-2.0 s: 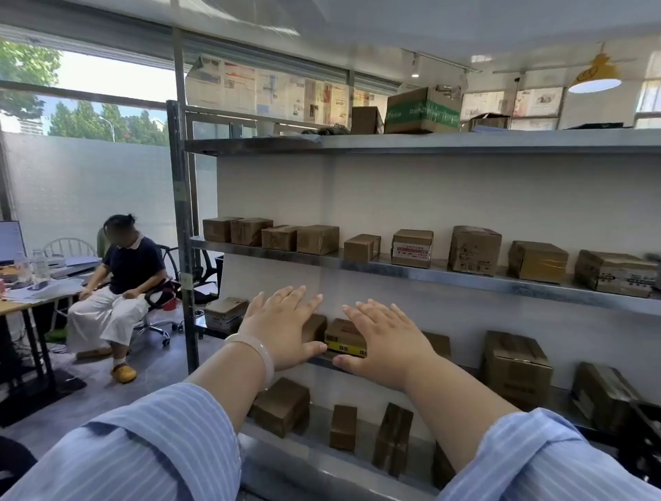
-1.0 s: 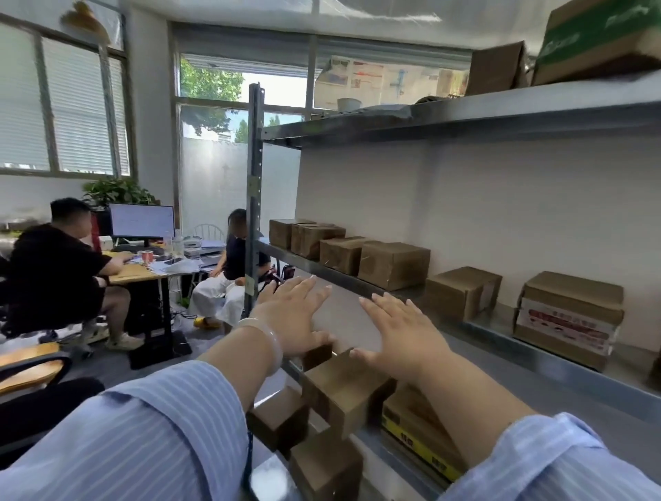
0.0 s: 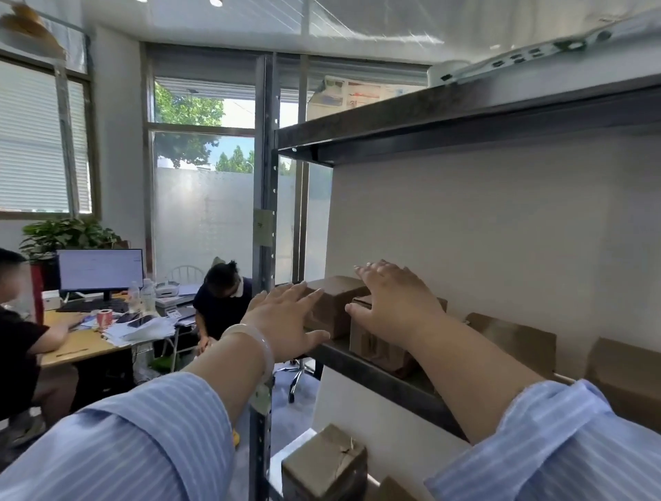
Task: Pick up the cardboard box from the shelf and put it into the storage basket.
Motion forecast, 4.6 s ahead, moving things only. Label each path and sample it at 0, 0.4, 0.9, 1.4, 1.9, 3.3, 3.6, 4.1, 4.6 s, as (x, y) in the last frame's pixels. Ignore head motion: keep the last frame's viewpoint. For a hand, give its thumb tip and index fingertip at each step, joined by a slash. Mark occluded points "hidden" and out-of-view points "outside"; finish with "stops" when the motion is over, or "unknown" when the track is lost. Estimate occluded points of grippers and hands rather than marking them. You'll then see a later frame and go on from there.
small cardboard box with white shipping label: (333, 303) (332, 307) (330, 308) (325, 275) (309, 250) (311, 239) (309, 240) (311, 249) (309, 263)
left hand: (331, 329)/(324, 282) (330, 291)/(329, 268) (327, 283)/(330, 291) (318, 272)/(323, 259) (311, 258)/(312, 238) (304, 247)/(308, 230) (304, 244)/(308, 229) (307, 250)/(311, 239) (306, 257)/(320, 260)
right hand: (344, 301)/(354, 261) (331, 281)/(346, 256) (334, 284)/(354, 295) (327, 270)/(350, 256) (315, 259)/(322, 242) (329, 252)/(344, 228) (324, 252)/(341, 231) (311, 252)/(338, 242) (334, 262)/(323, 270)

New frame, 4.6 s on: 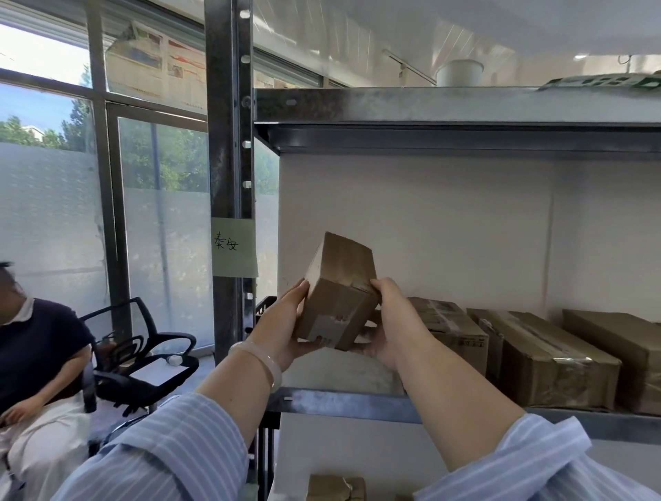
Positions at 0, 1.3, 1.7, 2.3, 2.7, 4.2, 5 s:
small cardboard box with white shipping label: (337, 292) (332, 332) stops
taped cardboard box with blue sticky note: (452, 335) (452, 335) (456, 352) (475, 305) (468, 306) (500, 283) outside
left hand: (309, 283)/(317, 282) (415, 290)/(405, 263) (449, 316)/(441, 315) (448, 310)/(416, 270) (461, 324)/(400, 265) (458, 297)/(422, 260) (577, 295)/(593, 243)
right hand: (364, 285)/(351, 298) (425, 265)/(427, 247) (445, 311)/(467, 304) (451, 313)/(464, 276) (479, 319)/(481, 283) (488, 291)/(508, 247) (618, 292)/outside

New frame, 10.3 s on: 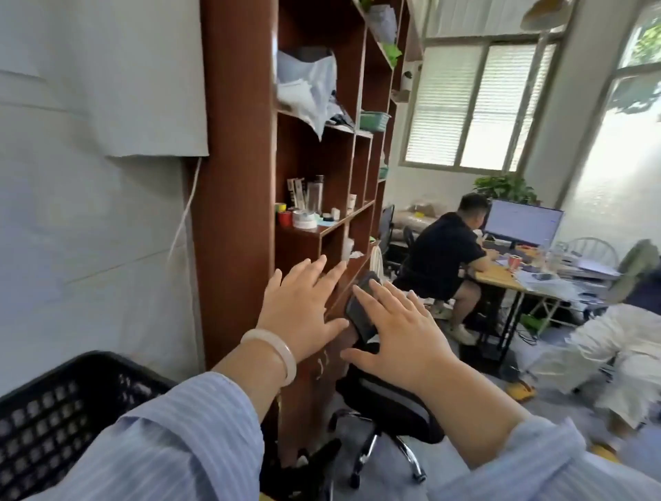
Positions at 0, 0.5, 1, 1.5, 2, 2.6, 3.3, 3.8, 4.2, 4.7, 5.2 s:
left hand: (352, 312)/(344, 254) (630, 306)/(637, 247) outside outside unknown
right hand: (339, 344)/(354, 275) (624, 322)/(644, 266) outside outside unknown

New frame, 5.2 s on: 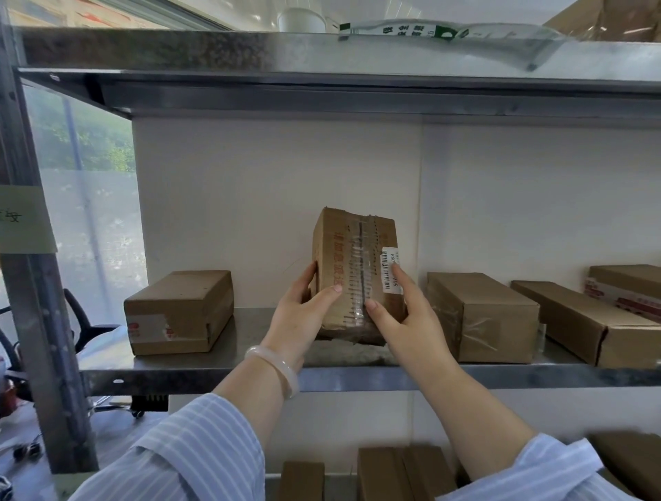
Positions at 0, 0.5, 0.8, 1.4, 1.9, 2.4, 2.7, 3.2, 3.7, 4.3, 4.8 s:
taped cardboard box with red print: (358, 274) (358, 278) (348, 295) (339, 311) (340, 317) stops
plain cardboard box with blue sticky note and barcode label: (482, 316) (482, 316) (482, 316) (482, 316) (482, 316) (482, 316) (483, 319) (482, 292) (485, 267) (492, 264) (485, 272)
left hand: (339, 282)/(331, 256) (339, 282)/(334, 263) (331, 290)/(333, 285) (339, 300)/(327, 288) (353, 289)/(339, 257) (474, 302)/(457, 263) (501, 292)/(463, 272) (493, 288)/(461, 263) (523, 291)/(448, 261) (484, 296)/(459, 257) (523, 302)/(445, 263)
right hand: (368, 300)/(391, 260) (371, 299)/(393, 262) (353, 303)/(375, 270) (337, 303)/(358, 282) (352, 302)/(372, 265) (498, 284)/(519, 257) (511, 288)/(520, 275) (514, 283)/(502, 268) (542, 269)/(518, 248) (539, 283)/(526, 257) (535, 293)/(520, 264)

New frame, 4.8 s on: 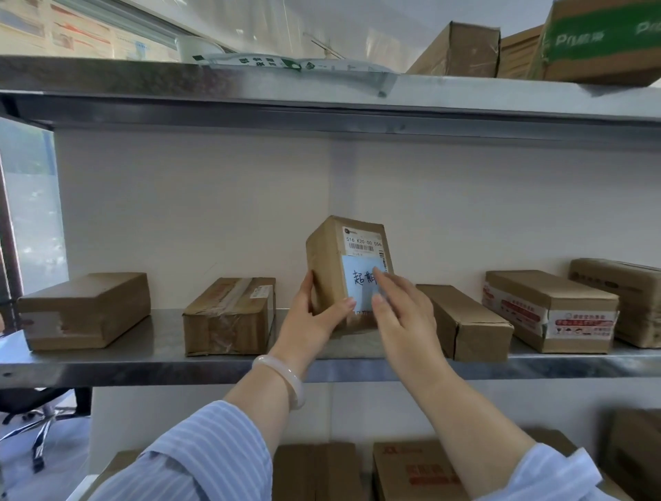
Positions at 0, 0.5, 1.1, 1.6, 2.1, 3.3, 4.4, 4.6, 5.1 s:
plain cardboard box with blue sticky note and barcode label: (350, 274) (381, 268) (414, 277) outside hidden hidden hidden hidden hidden
left hand: (362, 299)/(319, 265) (369, 291)/(353, 256) (403, 305)/(391, 256) outside unknown
right hand: (373, 291)/(373, 266) (398, 297)/(413, 253) (427, 308)/(443, 259) outside unknown

